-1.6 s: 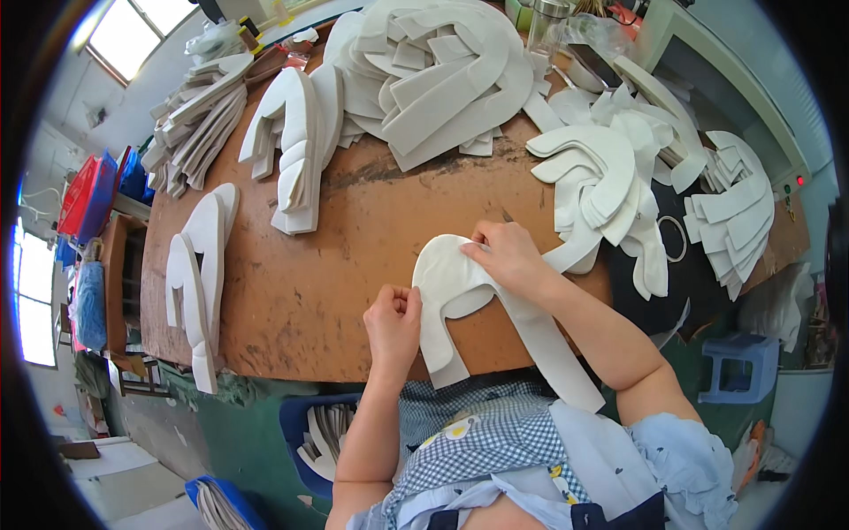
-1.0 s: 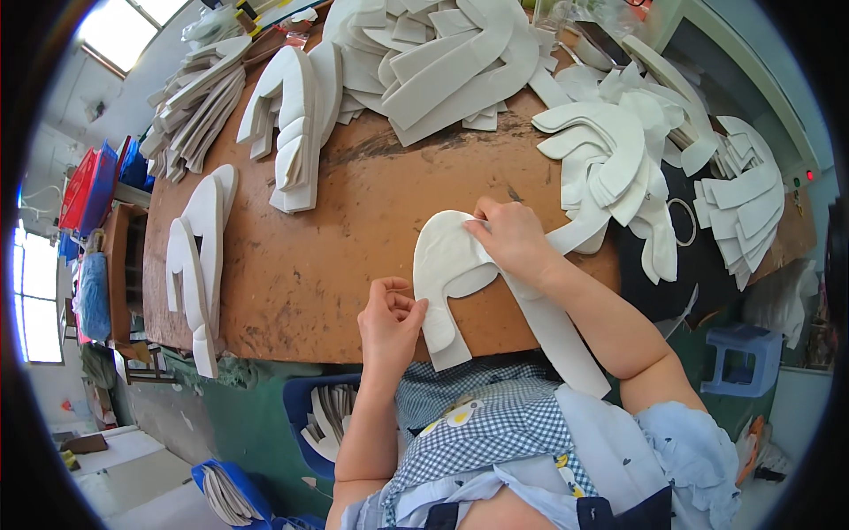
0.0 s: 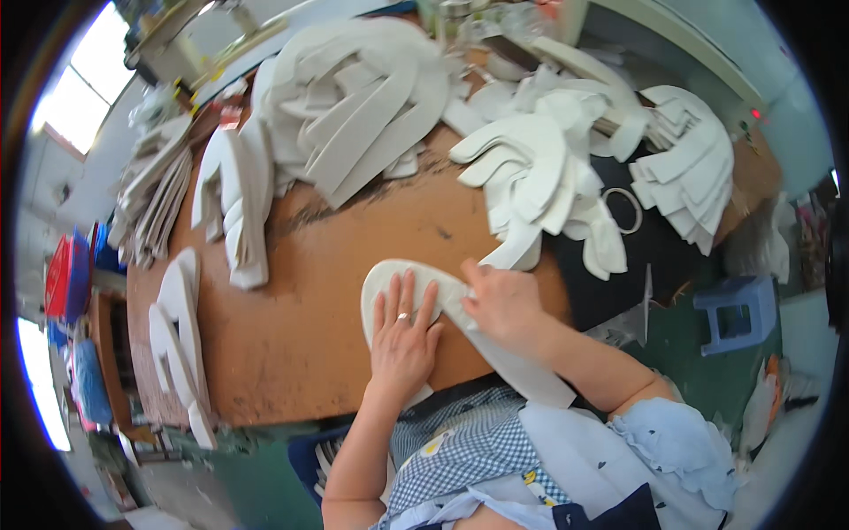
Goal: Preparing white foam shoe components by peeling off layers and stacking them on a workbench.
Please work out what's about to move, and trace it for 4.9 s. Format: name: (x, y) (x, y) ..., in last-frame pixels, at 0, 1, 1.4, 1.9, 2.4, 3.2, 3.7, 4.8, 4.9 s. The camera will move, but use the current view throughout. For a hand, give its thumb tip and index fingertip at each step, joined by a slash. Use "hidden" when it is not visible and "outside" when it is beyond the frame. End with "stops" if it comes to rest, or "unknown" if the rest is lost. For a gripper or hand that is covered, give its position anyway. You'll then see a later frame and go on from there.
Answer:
long white U-shaped foam piece: (478, 334) (491, 349) (482, 343) (484, 344) (480, 340) (344, 310) (355, 321) (371, 92) (350, 92)
thin white U-shaped liner: (418, 278) (385, 285) (391, 288) (390, 291) (387, 292) (540, 72) (471, 155) stops
long creased white U-shaped foam piece: (231, 170) (231, 170) (231, 170) (231, 170) (231, 170) (231, 170) (231, 170) (228, 171) (199, 205)
left hand: (434, 327)/(431, 284) (379, 315)/(353, 294) (372, 315)/(363, 302) (350, 299)/(353, 300) (341, 294)/(362, 301) (280, 334)/(287, 328) (296, 315)/(306, 312) (257, 223)/(228, 214) (228, 252)/(200, 240)
right hand: (470, 294)/(470, 280) (409, 288)/(412, 271) (411, 277)/(414, 266) (411, 289)/(417, 278) (413, 290)/(409, 275) (555, 97)/(560, 88) (394, 322)/(389, 313) (392, 70)/(402, 53) (402, 91)/(408, 68)

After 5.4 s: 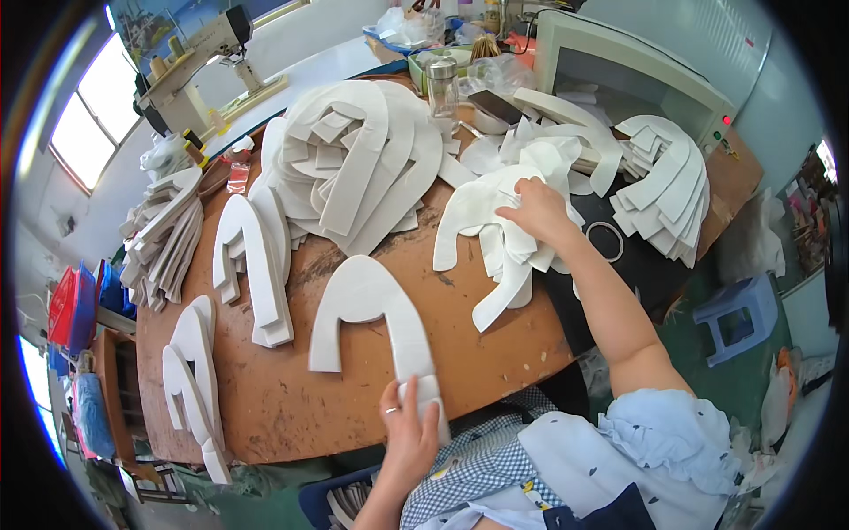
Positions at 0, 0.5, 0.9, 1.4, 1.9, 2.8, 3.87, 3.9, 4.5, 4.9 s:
thin white U-shaped liner: (478, 201) (472, 198) (459, 198) (418, 292) (402, 318) (398, 314) (413, 306) stops
long creased white U-shaped foam piece: (382, 294) (389, 297) (392, 299) (461, 330) (460, 322) (466, 328) (486, 346) (485, 344) (489, 350) (493, 362)
left hand: (430, 408)/(407, 379) (480, 423)/(429, 362) (382, 349)/(349, 315) (376, 377)/(362, 355) (371, 330)/(369, 341) (379, 349)/(361, 347) (424, 336)/(414, 299) (424, 337)/(413, 300) (437, 339)/(426, 300) (428, 332)/(406, 300)
right hand: (504, 213)/(520, 195) (493, 205)/(500, 194) (488, 209)/(485, 188) (448, 272)/(445, 279) (411, 298)/(425, 297) (407, 296)/(422, 290) (421, 296)/(427, 281) (430, 301)/(434, 283) (459, 309)/(460, 285) (438, 313)/(429, 283)

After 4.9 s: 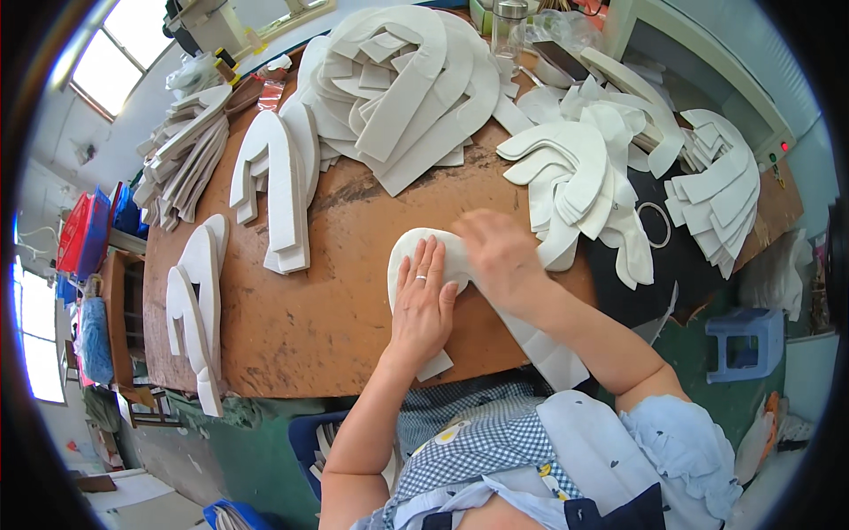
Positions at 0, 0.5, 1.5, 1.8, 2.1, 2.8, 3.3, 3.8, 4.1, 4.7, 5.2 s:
thin white U-shaped liner: (444, 249) (432, 257) (418, 260) (438, 398) (558, 197) (553, 158) (553, 158) (553, 158) (553, 158) (558, 149) (559, 151)
long creased white U-shaped foam piece: (520, 329) (470, 264) (522, 327) (472, 267) (463, 260) (448, 261) (460, 283) (703, 142) (466, 1) (442, 58) (442, 58)
long creased white U-shaped foam piece: hidden hidden hidden hidden hidden (406, 261) (406, 261) (467, 259) (474, 261) (491, 267) (490, 277)
left hand: (456, 283)/(438, 244) (415, 277)/(389, 252) (394, 265)/(389, 246) (416, 265)/(417, 253) (423, 292)/(392, 256) (424, 300)/(398, 284) (429, 319)/(428, 302) (461, 341)/(462, 335) (455, 345)/(458, 336) (440, 343)/(421, 299) (427, 339)/(410, 293)
right hand: (470, 264)/(466, 229) (478, 307)/(479, 251) (450, 262)/(445, 257) (483, 394)/(487, 390) (606, 191)/(613, 177) (468, 282)/(473, 241) (491, 291)/(487, 255) (737, 72)/(718, 55) (494, 15)/(502, 7) (587, 163)/(608, 158) (581, 168)/(598, 164)

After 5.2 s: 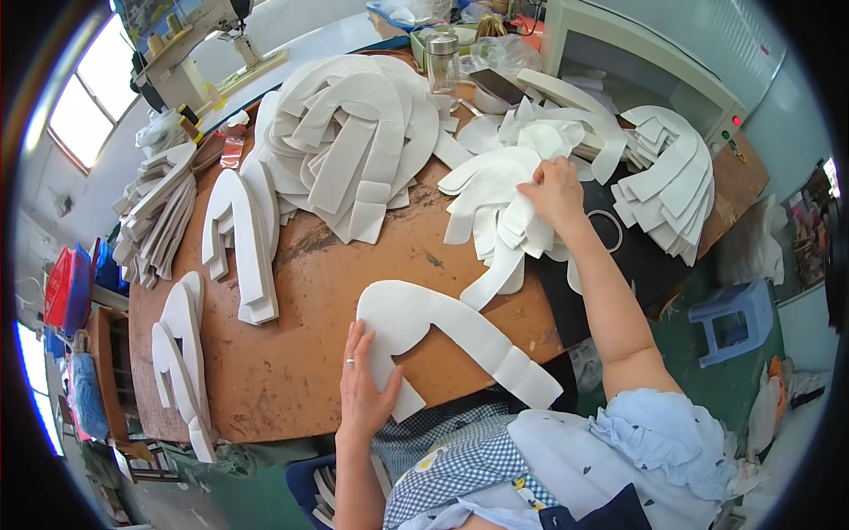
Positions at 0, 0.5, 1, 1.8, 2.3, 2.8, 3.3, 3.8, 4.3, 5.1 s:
thin white U-shaped liner: (494, 179) (412, 320) (394, 308) (394, 308) (388, 308) (388, 311) (387, 311) (404, 296) (406, 293) (397, 304)
long creased white U-shaped foam piece: (427, 307) (355, 319) (433, 325) (448, 326) (455, 331) (467, 343) (467, 342) (475, 346) (481, 348) (428, 312)
left hand: (395, 372)/(371, 332) (410, 371)/(347, 313) (381, 333)/(385, 337) (376, 322)/(370, 340) (383, 357)/(362, 347) (380, 366)/(362, 354) (379, 369)/(362, 353) (436, 344)/(414, 300) unknown
right hand: (523, 189)/(540, 182) (424, 320)/(434, 301) (415, 296)/(418, 285) (408, 287)/(419, 285) (404, 285)/(416, 281) (404, 287)/(412, 281) (402, 291)/(414, 283) (455, 313)/(455, 283) (465, 313)/(466, 282) (454, 335)/(449, 289)

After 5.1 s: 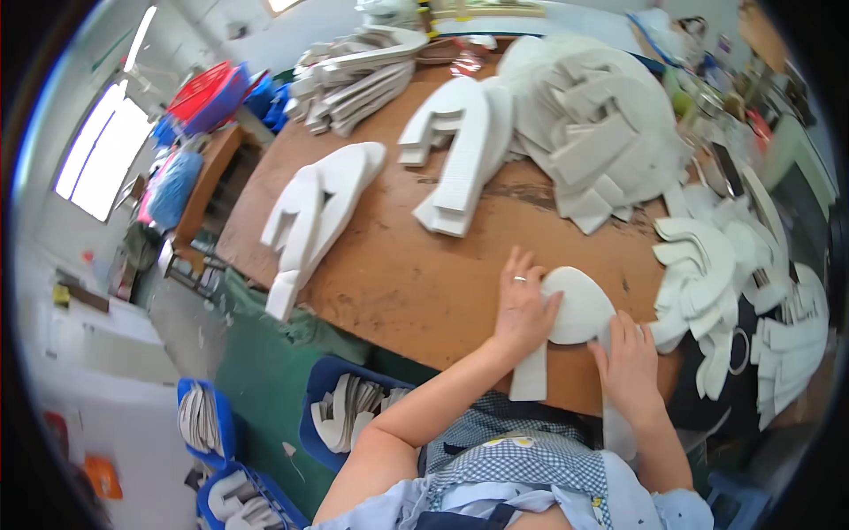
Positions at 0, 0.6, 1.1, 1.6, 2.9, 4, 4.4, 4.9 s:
thin white U-shaped liner: (576, 297) (577, 302) (806, 256) (645, 63) hidden hidden hidden hidden
long creased white U-shaped foam piece: (594, 321) (585, 315) (802, 278) (658, 98) (639, 116) stops
long white U-shaped foam piece: hidden (560, 279) (584, 310) (594, 318) (591, 321) (622, 323) stops
thin wrinkled white U-shaped liner: hidden hidden hidden hidden (707, 223) (548, 285) (508, 236) (421, 245)
thin wrinkled white U-shaped liner: hidden hidden hidden hidden (708, 227) (564, 296) (632, 239) (624, 271)
left hand: (554, 294)/(540, 270) (561, 309)/(555, 293) (560, 354)/(572, 333) (555, 361)/(570, 335) (549, 345)/(555, 309) (553, 316)/(559, 312) (445, 274)/(457, 271) (469, 289)/(453, 255)
right hand: (589, 352)/(613, 311) (588, 308)/(600, 292) (797, 316)/(798, 294) (661, 100)/(671, 92) (715, 263)/(737, 240) (565, 346)/(577, 309) (663, 266)/(644, 263) (635, 290)/(629, 276)

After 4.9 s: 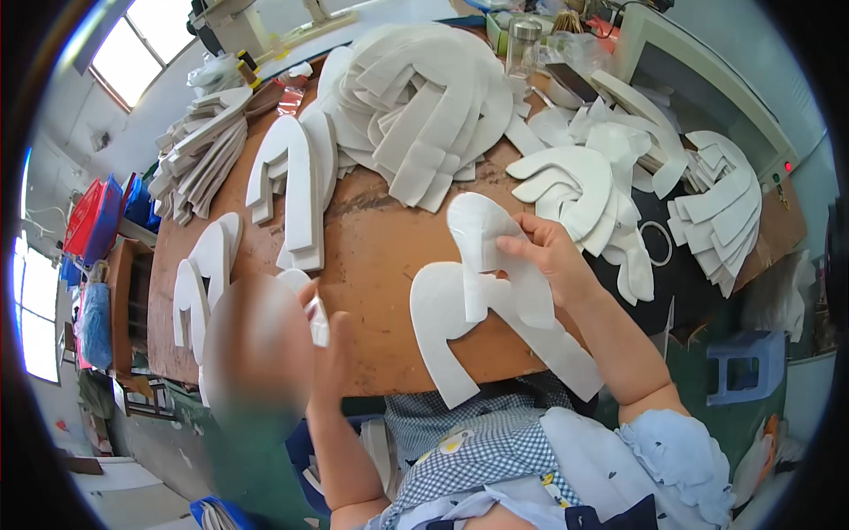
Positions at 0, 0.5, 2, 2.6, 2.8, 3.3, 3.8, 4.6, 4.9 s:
long white U-shaped foam piece: (458, 294) (458, 294) (458, 294) (539, 338) (536, 337) (549, 356) (533, 347) (534, 347) (519, 321)
thin wrinkled white U-shaped liner: (483, 232) (449, 292) (443, 294) (460, 280) (460, 280) (451, 286) (446, 288) (446, 290) (453, 291)
left hand: (341, 315)/(315, 290) (431, 327)/(435, 334) (426, 354)/(414, 358) (489, 337)/(476, 285) (490, 336)/(476, 284) (466, 306)/(442, 264) (435, 309)/(414, 283) (412, 299)/(408, 300) (422, 307)/(418, 301)
right hand: (501, 246)/(491, 234) (475, 277)/(483, 279) (461, 275)/(475, 272) (513, 299)/(519, 278) (514, 298)/(521, 277) (464, 318)/(458, 266) (469, 285)/(471, 260) (469, 285)/(474, 268) (479, 280)/(487, 270)

